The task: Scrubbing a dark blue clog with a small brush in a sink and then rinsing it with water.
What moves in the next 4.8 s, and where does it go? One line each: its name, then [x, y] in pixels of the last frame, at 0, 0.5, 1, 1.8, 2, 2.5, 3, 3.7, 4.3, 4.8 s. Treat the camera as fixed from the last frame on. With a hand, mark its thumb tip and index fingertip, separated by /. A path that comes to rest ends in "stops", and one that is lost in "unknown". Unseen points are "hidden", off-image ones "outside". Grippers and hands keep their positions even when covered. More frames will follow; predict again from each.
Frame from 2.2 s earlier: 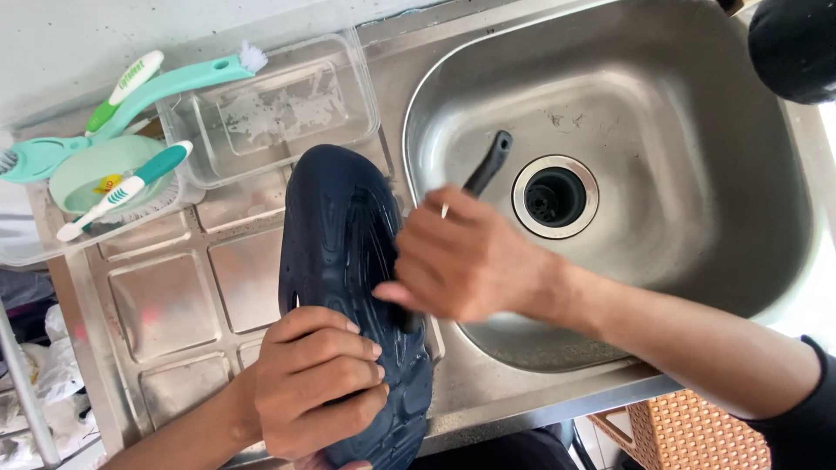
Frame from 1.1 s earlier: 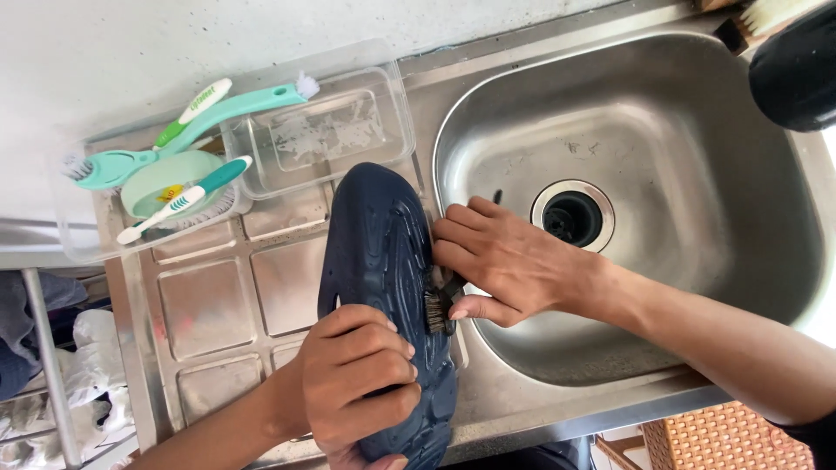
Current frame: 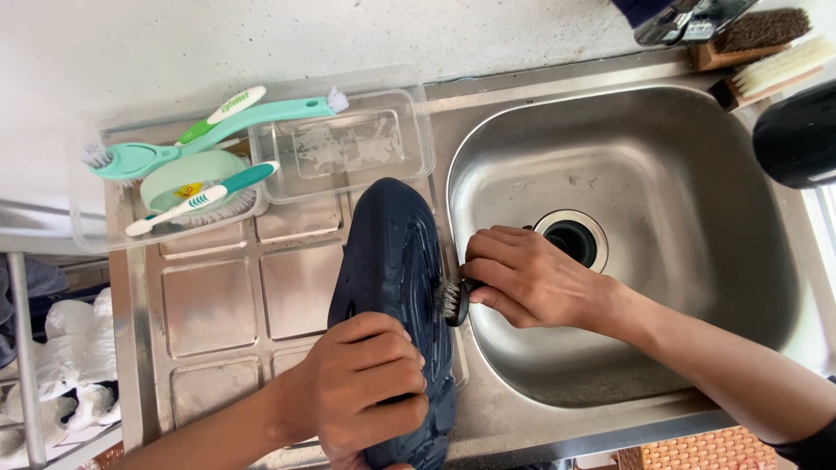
small black scrub brush: [475, 282] [466, 318] [478, 278] [487, 279] [483, 281] [484, 277] [483, 280] [483, 273] [487, 279] [479, 276]
right hand: [473, 297]/[472, 280] [460, 333]/[488, 316] [462, 318]/[454, 305] [473, 297]/[456, 303] [462, 299]/[447, 296] [465, 335]/[487, 280] [464, 324]/[488, 285] [474, 296]/[475, 258] [473, 345]/[490, 277] [458, 350]/[477, 284]

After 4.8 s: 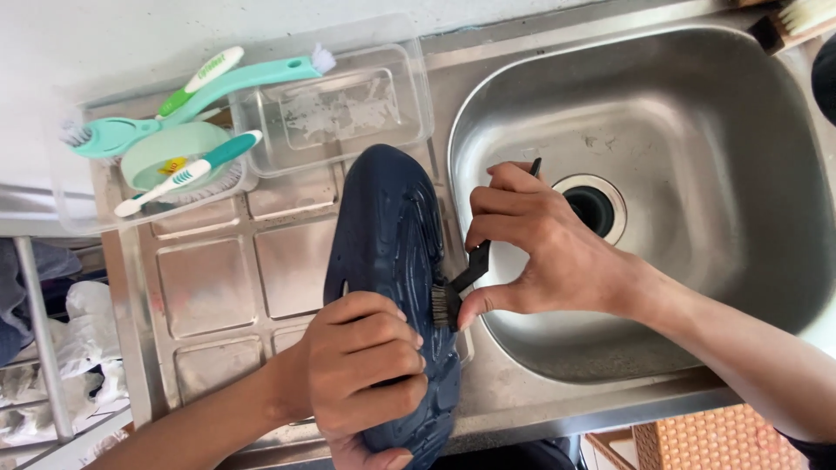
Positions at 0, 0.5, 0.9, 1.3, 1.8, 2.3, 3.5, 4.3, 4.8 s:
small black scrub brush: [481, 252] [474, 263] [481, 249] [483, 254] [483, 260] [485, 247] [499, 212] [484, 263] [497, 232]
left hand: [408, 449]/[410, 388] [408, 448]/[408, 384] [421, 358]/[405, 381] [414, 433]/[410, 384] [410, 452]/[412, 383] [410, 451]/[414, 383] [414, 453]/[413, 384] [424, 366]/[411, 379] [425, 370]/[411, 381]
right hand: [460, 331]/[479, 260] [469, 345]/[473, 269] [462, 319]/[488, 253] [462, 322]/[488, 259] [457, 329]/[490, 261] [459, 315]/[493, 248] [459, 270]/[507, 211] [464, 340]/[482, 266] [463, 299]/[498, 228]

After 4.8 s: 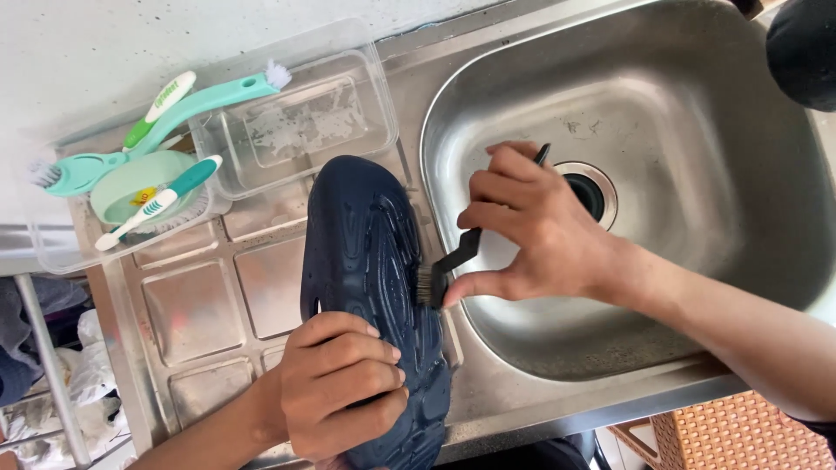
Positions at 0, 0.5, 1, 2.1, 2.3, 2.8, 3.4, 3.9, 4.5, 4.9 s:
small black scrub brush: [472, 236] [457, 296] [461, 253] [469, 267] [470, 230] [461, 293] [468, 270] [460, 280] [466, 283] [464, 296]
left hand: [401, 387]/[391, 397] outside/[392, 400] outside/[390, 400] outside/[391, 396] outside/[391, 395] outside/[393, 396] outside/[389, 397] stops
right hand: [441, 308]/[473, 232] [436, 380]/[454, 288] [436, 324]/[458, 248] [447, 348]/[463, 261] [431, 297]/[469, 224] [435, 366]/[461, 285] [448, 349]/[459, 261] [431, 355]/[452, 275] [446, 350]/[458, 269] [431, 368]/[457, 291]

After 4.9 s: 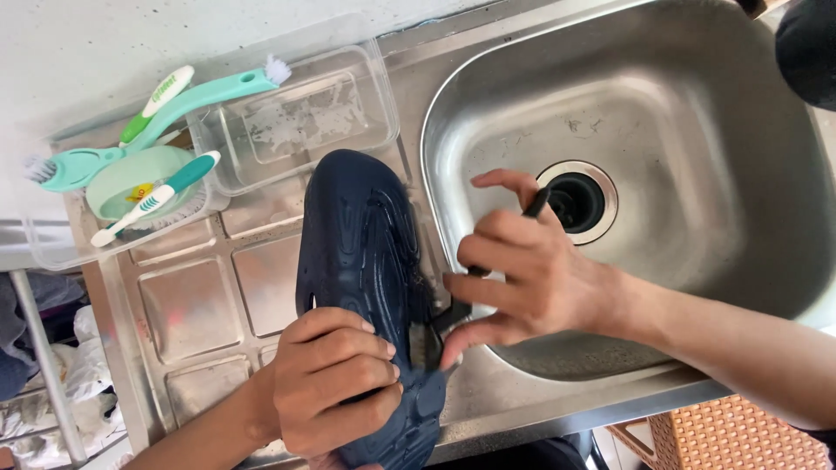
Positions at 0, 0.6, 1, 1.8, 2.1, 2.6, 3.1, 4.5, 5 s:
small black scrub brush: [465, 295] [462, 254] [469, 277] [473, 243] [463, 241] [459, 271] [464, 266] [466, 254] [472, 249]
left hand: outside/[388, 394] [373, 469]/[386, 391] outside/[389, 393] outside/[389, 391] [376, 469]/[389, 390] outside/[389, 389] [377, 467]/[389, 390] [410, 339]/[385, 357] [411, 343]/[391, 355]
right hand: [431, 367]/[458, 289] [429, 328]/[460, 257] [430, 347]/[465, 268] [438, 320]/[466, 238] [427, 306]/[460, 234] [431, 344]/[454, 265] [431, 339]/[460, 259] [425, 313]/[467, 249] [419, 306]/[472, 245]

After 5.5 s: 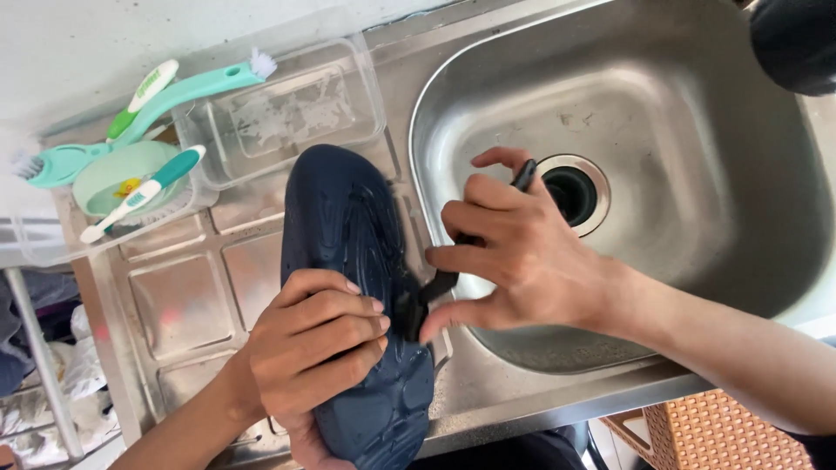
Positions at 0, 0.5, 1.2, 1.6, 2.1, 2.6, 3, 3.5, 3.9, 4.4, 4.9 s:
dark blue clog: [357, 307] [345, 308] [348, 261] [349, 240] [358, 276] [356, 283] [356, 283] [359, 291] stops
small black scrub brush: [449, 273] [563, 155] outside outside hidden hidden hidden hidden [687, 144] [692, 142] [680, 153]
left hand: [398, 342]/[381, 351] [370, 370]/[374, 365] unknown
right hand: [412, 341]/[445, 269] [552, 173]/[535, 151] outside [760, 25]/outside [643, 144]/[620, 129] [704, 121]/[693, 102] [746, 108]/[737, 108] [682, 161]/[698, 145] [671, 164]/[677, 145] [680, 160]/[674, 131] [692, 156]/[687, 134]

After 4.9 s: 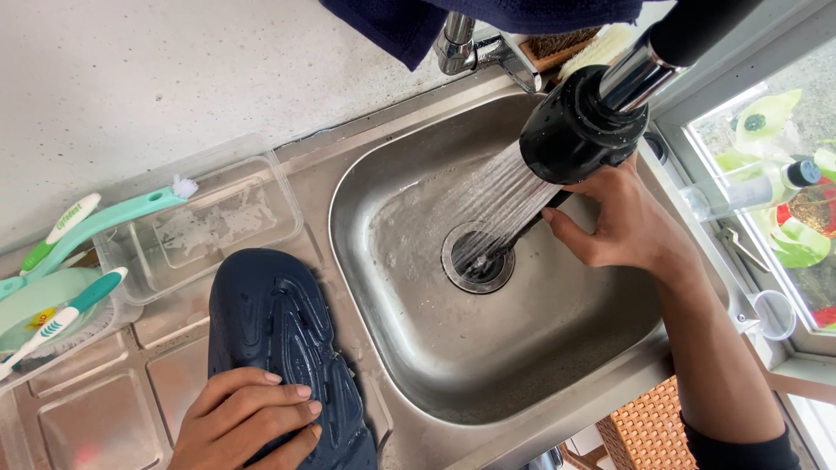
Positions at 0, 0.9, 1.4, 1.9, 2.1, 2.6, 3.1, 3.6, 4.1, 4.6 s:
dark blue clog: [287, 383] [287, 383] [286, 388] [281, 354] [280, 330] [251, 391] [222, 441] [216, 439] [239, 444] [243, 429]
small black scrub brush: [539, 214] [531, 209] [521, 195] [514, 78] [467, 61] [501, 217] [295, 218] [262, 228] [375, 225] [362, 337]
left hand: [325, 426]/[327, 434] [324, 423]/[324, 436] [316, 444]/[328, 438] [309, 396]/[321, 407] [310, 359]/[318, 372] [302, 444]/[308, 442] outside outside outside outside
right hand: [547, 216]/[541, 199] [536, 202]/[535, 201] [555, 178]/[539, 162] [529, 85]/[537, 60] [536, 50]/[563, 60] [496, 227]/[484, 215] [326, 226]/[327, 213] [273, 228]/[314, 230] [366, 247]/[350, 232] [381, 315]/[344, 337]

